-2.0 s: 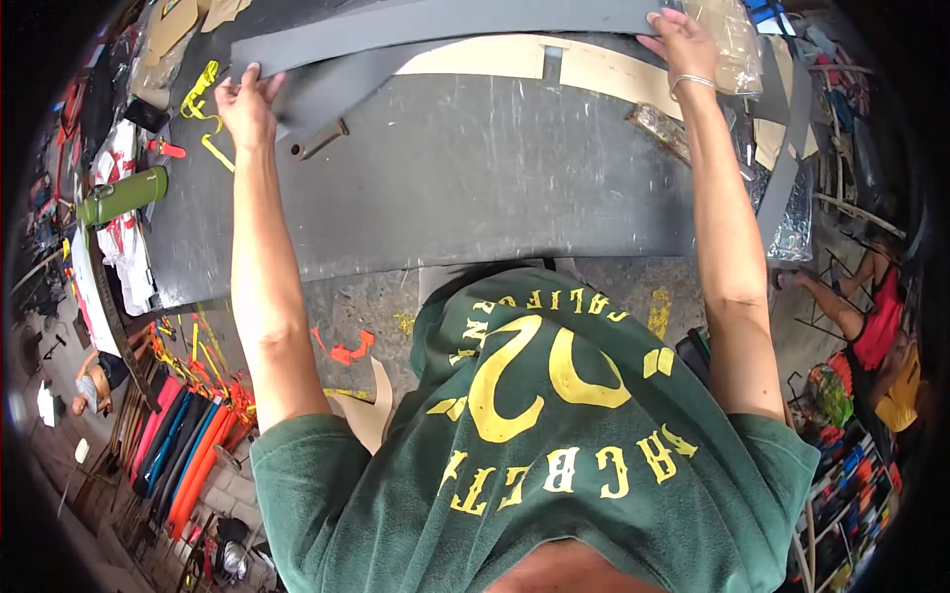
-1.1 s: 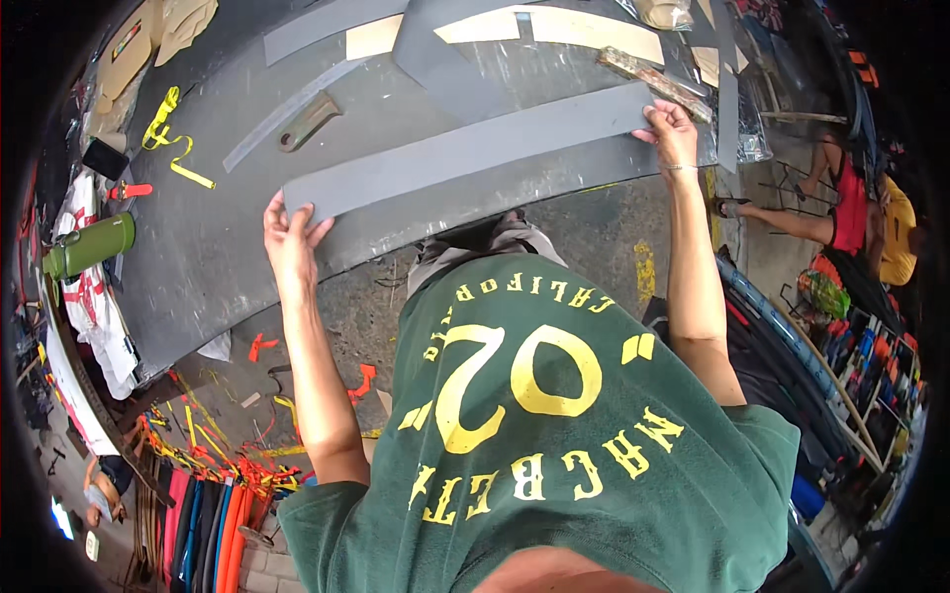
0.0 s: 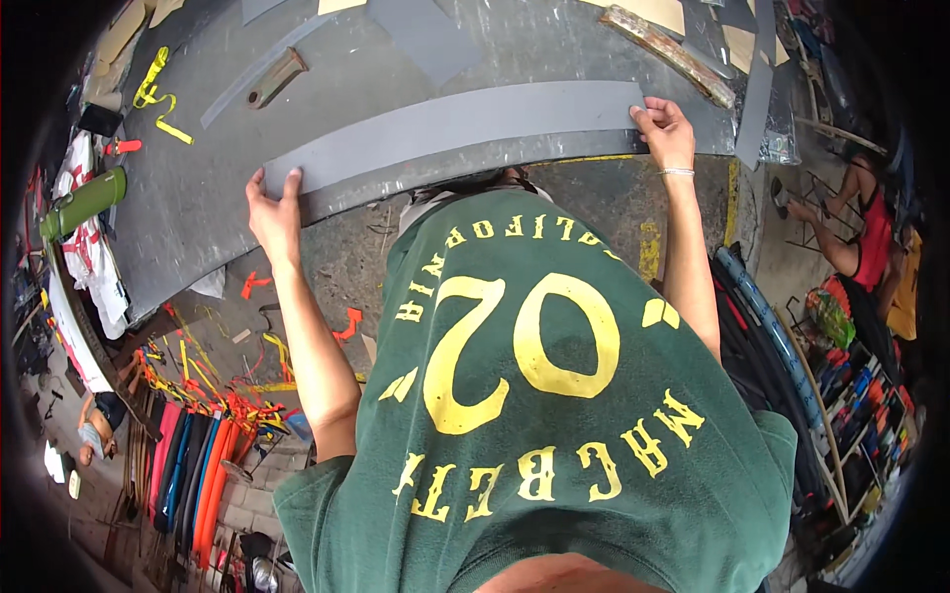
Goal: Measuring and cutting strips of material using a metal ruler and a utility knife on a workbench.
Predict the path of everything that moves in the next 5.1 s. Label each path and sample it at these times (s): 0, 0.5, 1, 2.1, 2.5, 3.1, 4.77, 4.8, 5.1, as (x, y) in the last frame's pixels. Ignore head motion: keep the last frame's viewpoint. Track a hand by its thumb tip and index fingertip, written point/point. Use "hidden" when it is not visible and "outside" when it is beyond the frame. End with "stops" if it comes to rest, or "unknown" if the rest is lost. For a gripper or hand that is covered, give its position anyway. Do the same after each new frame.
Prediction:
long gray material strip: (450, 120) (453, 120) (449, 124) (458, 135) (458, 135) (458, 135) (469, 125) (469, 125) (461, 118)
long gray material strip: (261, 7) (261, 7) hidden outside outside outside (255, 13) stops
short gray material piece: (423, 36) (423, 36) (423, 36) (354, 53) (283, 23) hidden hidden hidden hidden
left hand: (294, 178)/(266, 175) (276, 182)/(257, 183) (281, 179)/(264, 181) outside outside outside (448, 163)/(445, 138) (448, 162)/(446, 138) (439, 155)/(437, 133)
right hand: (639, 108)/(651, 101) (637, 106)/(649, 97) (644, 105)/(653, 97) outside outside outside (564, 144)/(549, 111) (564, 143)/(548, 111) (557, 128)/(537, 100)

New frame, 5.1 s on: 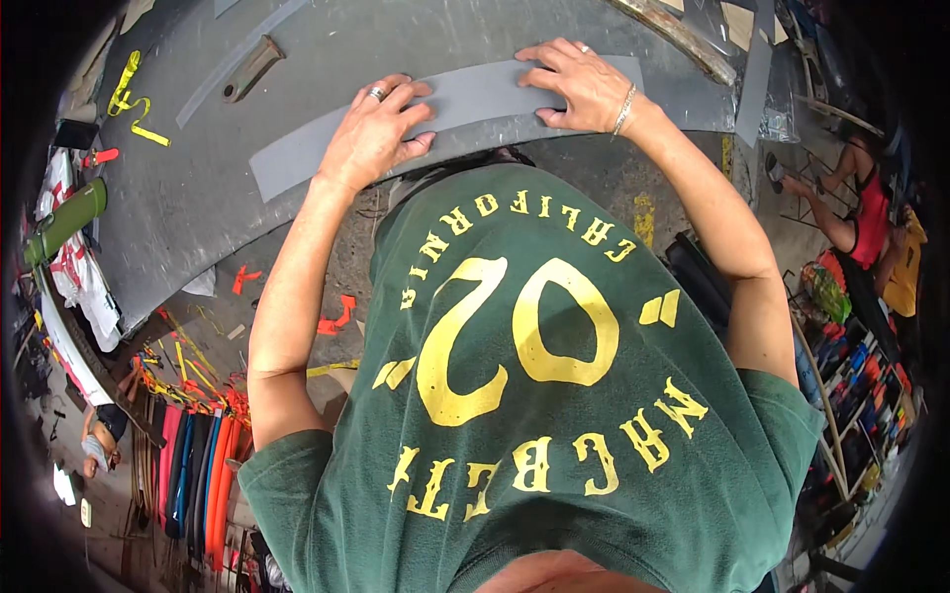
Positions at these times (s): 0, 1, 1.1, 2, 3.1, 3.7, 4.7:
long gray material strip: (453, 98) (445, 105) (443, 104) (452, 97) (455, 94) (473, 91) (448, 109)
left hand: (432, 137)/(429, 115) (275, 161)/(254, 163) (274, 167)/(256, 168) (261, 174)/(250, 171) (422, 133)/(423, 109) (415, 105)/(408, 84) outside
right hand: (554, 106)/(533, 78) (647, 82)/(659, 74) (651, 82)/(661, 73) (636, 82)/(645, 76) (553, 103)/(527, 71) (560, 66)/(558, 35) outside

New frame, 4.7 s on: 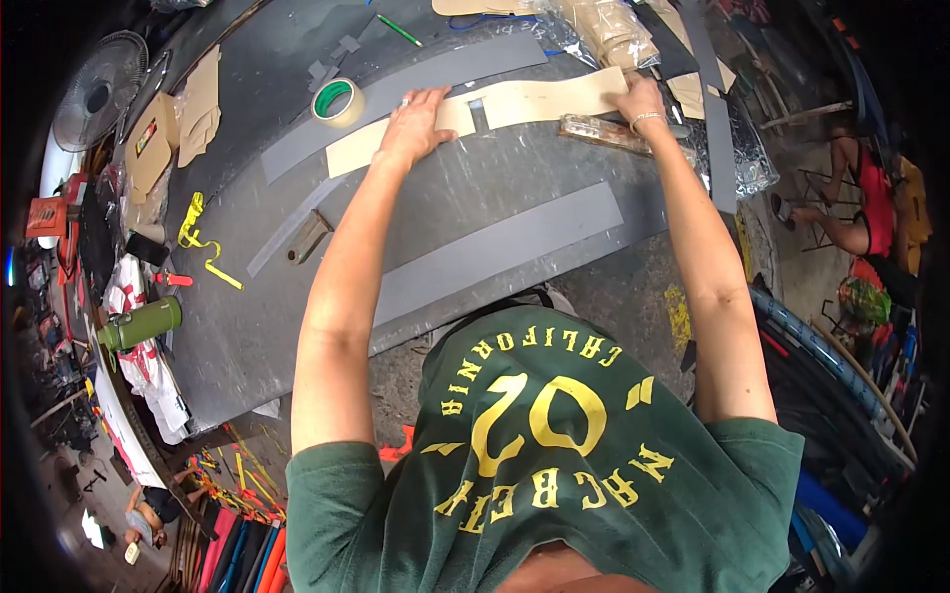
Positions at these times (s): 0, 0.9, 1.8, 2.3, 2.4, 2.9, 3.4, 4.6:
notched tan cardboard template: (497, 105) (481, 254) (477, 267) (504, 258) (508, 256) (511, 252) (485, 269) (543, 251)
left hand: (457, 134)/(453, 86) (393, 256)/(400, 229) (442, 297)/(429, 262) (438, 305)/(426, 266) (439, 305)/(426, 267) (439, 303)/(426, 264) (464, 298)/(449, 261) (440, 298)/(430, 270)
right hand: (609, 98)/(632, 89) (634, 182)/(634, 174) (611, 198)/(620, 187) (610, 195)/(619, 187) (611, 196)/(620, 187) (612, 195)/(620, 186) (643, 187)/(648, 183) (608, 196)/(617, 190)

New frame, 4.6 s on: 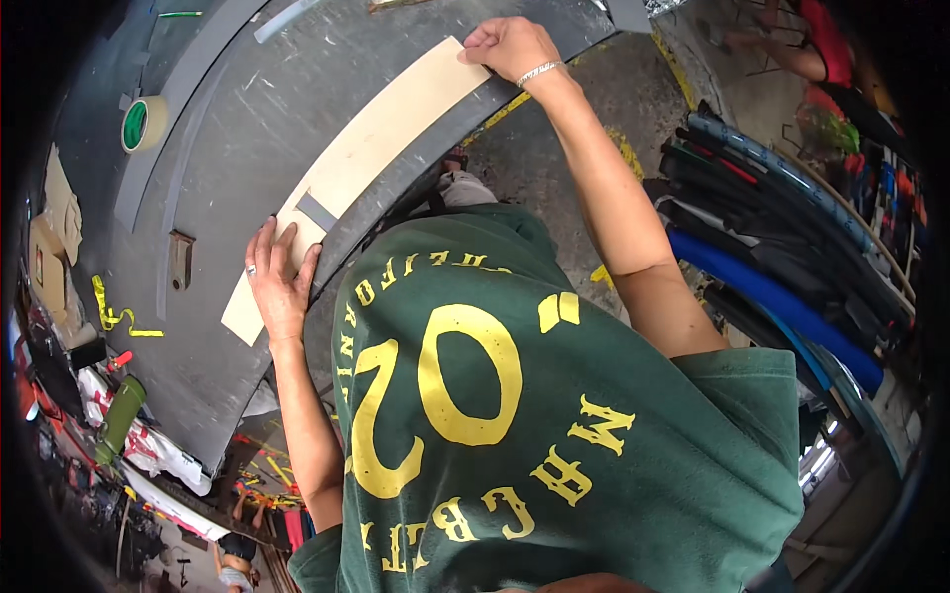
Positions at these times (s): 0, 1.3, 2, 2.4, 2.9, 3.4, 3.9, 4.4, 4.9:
notched tan cardboard template: (341, 175) (368, 162) (372, 159) (354, 169) (336, 186) stops
left hand: (320, 248)/(296, 227) (334, 232)/(312, 206) stops
right hand: (468, 54)/(481, 44) (499, 35)/(509, 33) (503, 33)/(513, 31) (492, 41)/(504, 36) (369, 184)/(330, 175) (373, 180)/(334, 175) (370, 188)/(333, 175) (373, 188)/(336, 179) (363, 189)/(340, 179)

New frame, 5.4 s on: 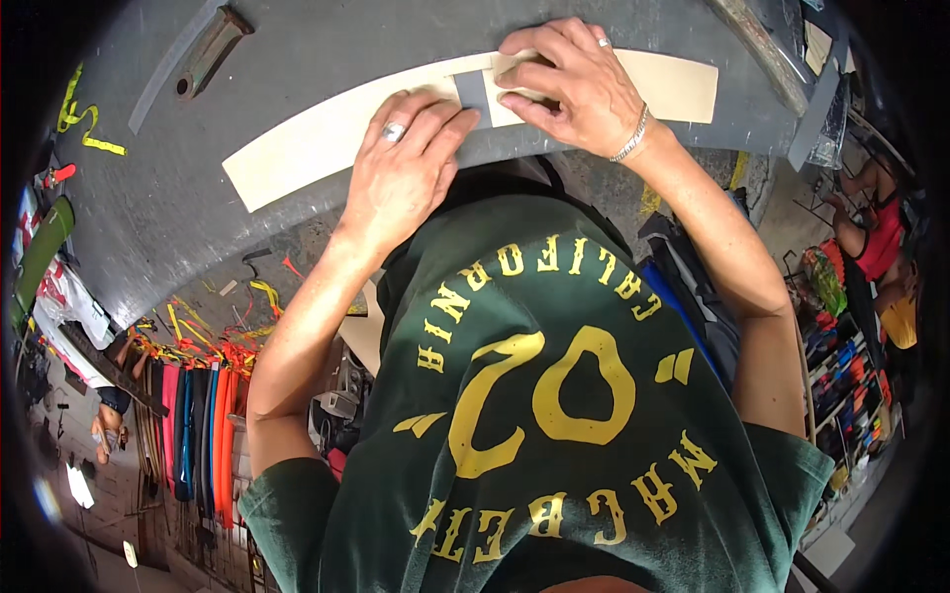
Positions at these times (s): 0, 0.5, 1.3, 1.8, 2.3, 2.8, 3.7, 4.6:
notched tan cardboard template: (494, 89) (492, 69) (494, 78) (518, 76) (479, 75) (478, 74) (456, 75) (446, 77)
small rusty metal weight: (212, 52) (212, 52) (212, 52) (212, 52) (212, 52) (212, 52) (243, 16) (275, 173)
left hand: (455, 151)/(477, 119) (499, 125)/(506, 104) (448, 119)/(464, 97) (446, 108)/(437, 78) (430, 112)/(424, 79) (424, 112)/(419, 81) (252, 40)/(220, 25) (301, 191)/(271, 147)
right hand: (520, 99)/(517, 80) (523, 72)/(513, 50) (510, 61)/(482, 43) (512, 49)/(500, 30) (495, 60)/(507, 42) (484, 54)/(483, 39) (487, 97)/(429, 76) (492, 102)/(434, 77)

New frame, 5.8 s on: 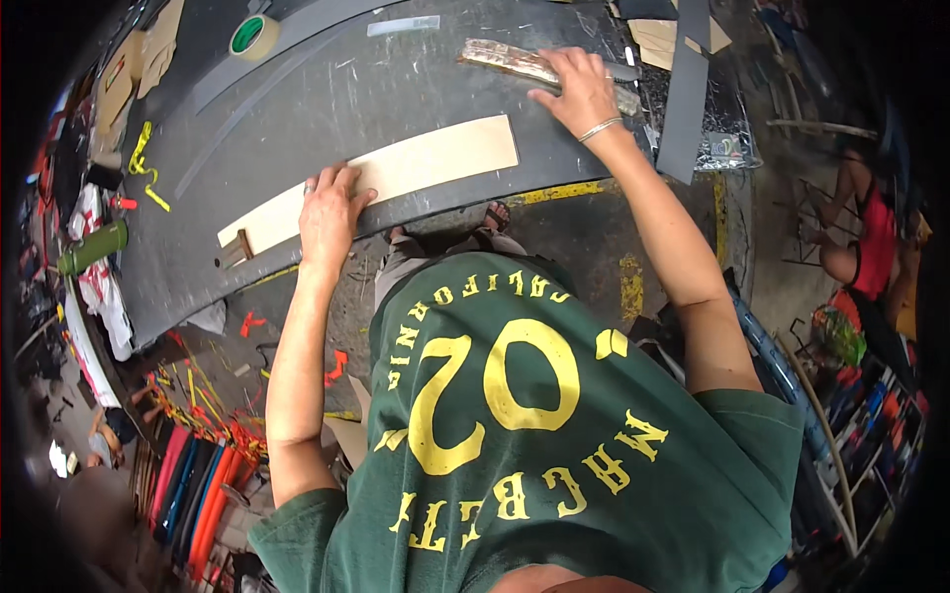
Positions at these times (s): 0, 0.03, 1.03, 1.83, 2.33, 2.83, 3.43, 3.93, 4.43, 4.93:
long rusty metal bar: (542, 70) (543, 69) (517, 142) stops
utility knife: (623, 71) (623, 71) (623, 71) (604, 96) (560, 146) (633, 141) (661, 123) (660, 100) (692, 112) (682, 120)
left hand: (374, 191)/(360, 171) (374, 191)/(360, 171) (372, 194)/(356, 173) (395, 220)/(394, 208) (399, 222)/(403, 210) (411, 224)/(412, 220) (438, 232)/(419, 237) (437, 235)/(431, 240) (412, 260)/(411, 267) (279, 168)/(276, 167)
right hand: (541, 90)/(548, 52) (543, 89)/(548, 52) (543, 111)/(536, 79) (614, 105)/(601, 88) (585, 176)/(593, 125) (628, 156)/(628, 131) (654, 107)/(643, 119) (657, 81)/(650, 101) (682, 85)/(693, 119) (667, 119)/(685, 129)

